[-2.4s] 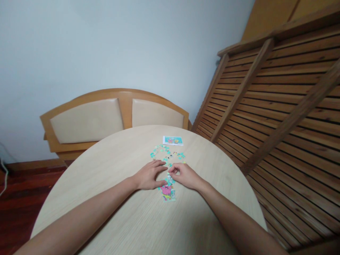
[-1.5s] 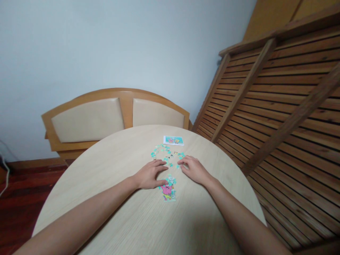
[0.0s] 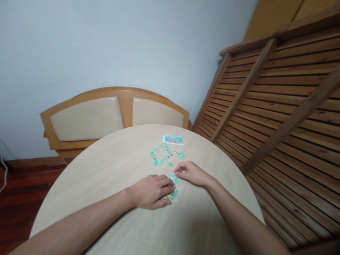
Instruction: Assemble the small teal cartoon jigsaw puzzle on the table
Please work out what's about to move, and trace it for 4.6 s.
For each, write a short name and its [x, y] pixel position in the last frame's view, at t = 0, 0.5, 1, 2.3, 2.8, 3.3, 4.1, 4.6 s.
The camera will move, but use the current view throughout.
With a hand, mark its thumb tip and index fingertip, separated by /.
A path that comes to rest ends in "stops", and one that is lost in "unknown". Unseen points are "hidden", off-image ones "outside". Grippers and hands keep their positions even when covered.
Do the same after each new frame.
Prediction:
right hand: [175, 174]/[174, 175] [176, 174]/[174, 175] [175, 174]/[175, 176] [172, 171]/[169, 167] [168, 170]/[164, 162] [171, 169]/[169, 159] [167, 166]/[166, 155] [168, 160]/[166, 153]

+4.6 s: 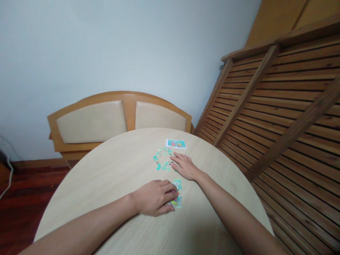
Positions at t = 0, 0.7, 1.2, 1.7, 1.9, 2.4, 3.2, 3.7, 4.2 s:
partly assembled cartoon jigsaw section: [177, 196] [177, 196] [177, 195] [173, 185] [174, 185] stops
small teal jigsaw piece: hidden hidden [182, 171] [184, 178] [184, 181] [184, 182] [182, 183] [181, 182] [181, 180]
left hand: [175, 212]/[179, 199] [175, 212]/[179, 198] [175, 209]/[179, 197] [173, 199]/[177, 190] [173, 199]/[177, 191] [172, 200]/[178, 189] [172, 201]/[179, 189] stops
right hand: [171, 165]/[169, 158] [170, 161]/[167, 155] [183, 172]/[179, 170] [184, 179]/[182, 178] [185, 181]/[181, 180] [185, 185]/[184, 178] [183, 187]/[183, 182] [179, 186]/[181, 181] [180, 183]/[180, 183]

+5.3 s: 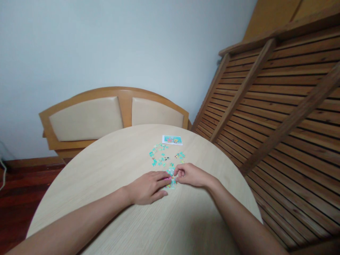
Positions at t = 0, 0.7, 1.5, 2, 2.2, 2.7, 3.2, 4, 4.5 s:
partly assembled cartoon jigsaw section: [171, 179] [170, 179] [172, 184] [170, 188] [170, 189] [166, 184] [157, 178] [167, 191] [164, 186]
left hand: [167, 195]/[174, 183] [167, 195]/[174, 183] [168, 197]/[176, 190] [169, 193]/[174, 190] [168, 188]/[169, 185] [165, 183]/[165, 182] [153, 172]/[150, 175] [167, 205]/[170, 190] [161, 183]/[157, 180]
right hand: [177, 180]/[174, 178] [178, 174]/[176, 176] [183, 164]/[182, 162] [182, 163]/[178, 161] [177, 164]/[176, 157] [174, 166]/[174, 161] [178, 163]/[180, 155] [174, 161]/[176, 154] [159, 150]/[160, 147]

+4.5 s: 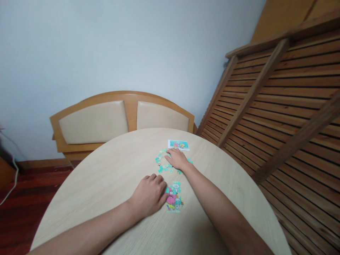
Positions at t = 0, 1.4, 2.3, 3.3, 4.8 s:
left hand: [169, 194]/[165, 191] [156, 170]/[159, 169] [170, 206]/[180, 200] stops
right hand: [166, 156]/[166, 152] [171, 176]/[168, 168] [185, 175]/[183, 165] [183, 170]/[184, 169] [197, 167]/[196, 166]

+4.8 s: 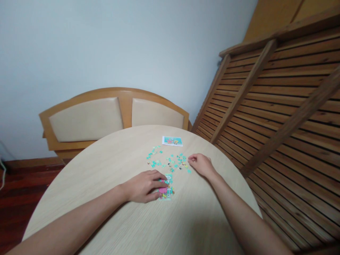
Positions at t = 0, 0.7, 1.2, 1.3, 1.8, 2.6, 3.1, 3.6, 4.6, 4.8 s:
left hand: [162, 196]/[170, 188] [163, 196]/[171, 191] [163, 194]/[171, 189] [163, 195]/[171, 190] [162, 184]/[167, 182] [164, 176]/[166, 175] [163, 175]/[164, 177] [163, 176]/[165, 179] [167, 198]/[169, 185] [167, 204]/[170, 183]
right hand: [189, 160]/[188, 159] [171, 168]/[173, 166] [181, 168]/[178, 164] [178, 169]/[176, 166] [172, 170]/[170, 170] [172, 183]/[172, 177] [172, 183]/[172, 177] [172, 183]/[171, 177] [173, 186]/[172, 176] [174, 188]/[172, 175]

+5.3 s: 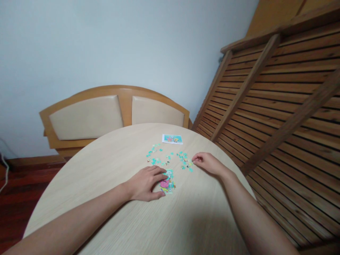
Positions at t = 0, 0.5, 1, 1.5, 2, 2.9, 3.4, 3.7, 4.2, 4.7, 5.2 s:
left hand: [164, 196]/[170, 180] [163, 196]/[170, 181] [163, 196]/[169, 180] [159, 171]/[159, 165] [161, 177]/[164, 169] [166, 186]/[171, 182] stops
right hand: [194, 162]/[192, 163] [189, 160]/[187, 161] [171, 167]/[165, 165] [190, 161]/[187, 155] [186, 159]/[181, 153] [175, 166]/[172, 156] [178, 164]/[173, 159] [177, 165]/[173, 163] [192, 162]/[184, 156] [193, 161]/[187, 159] [192, 158]/[187, 155]

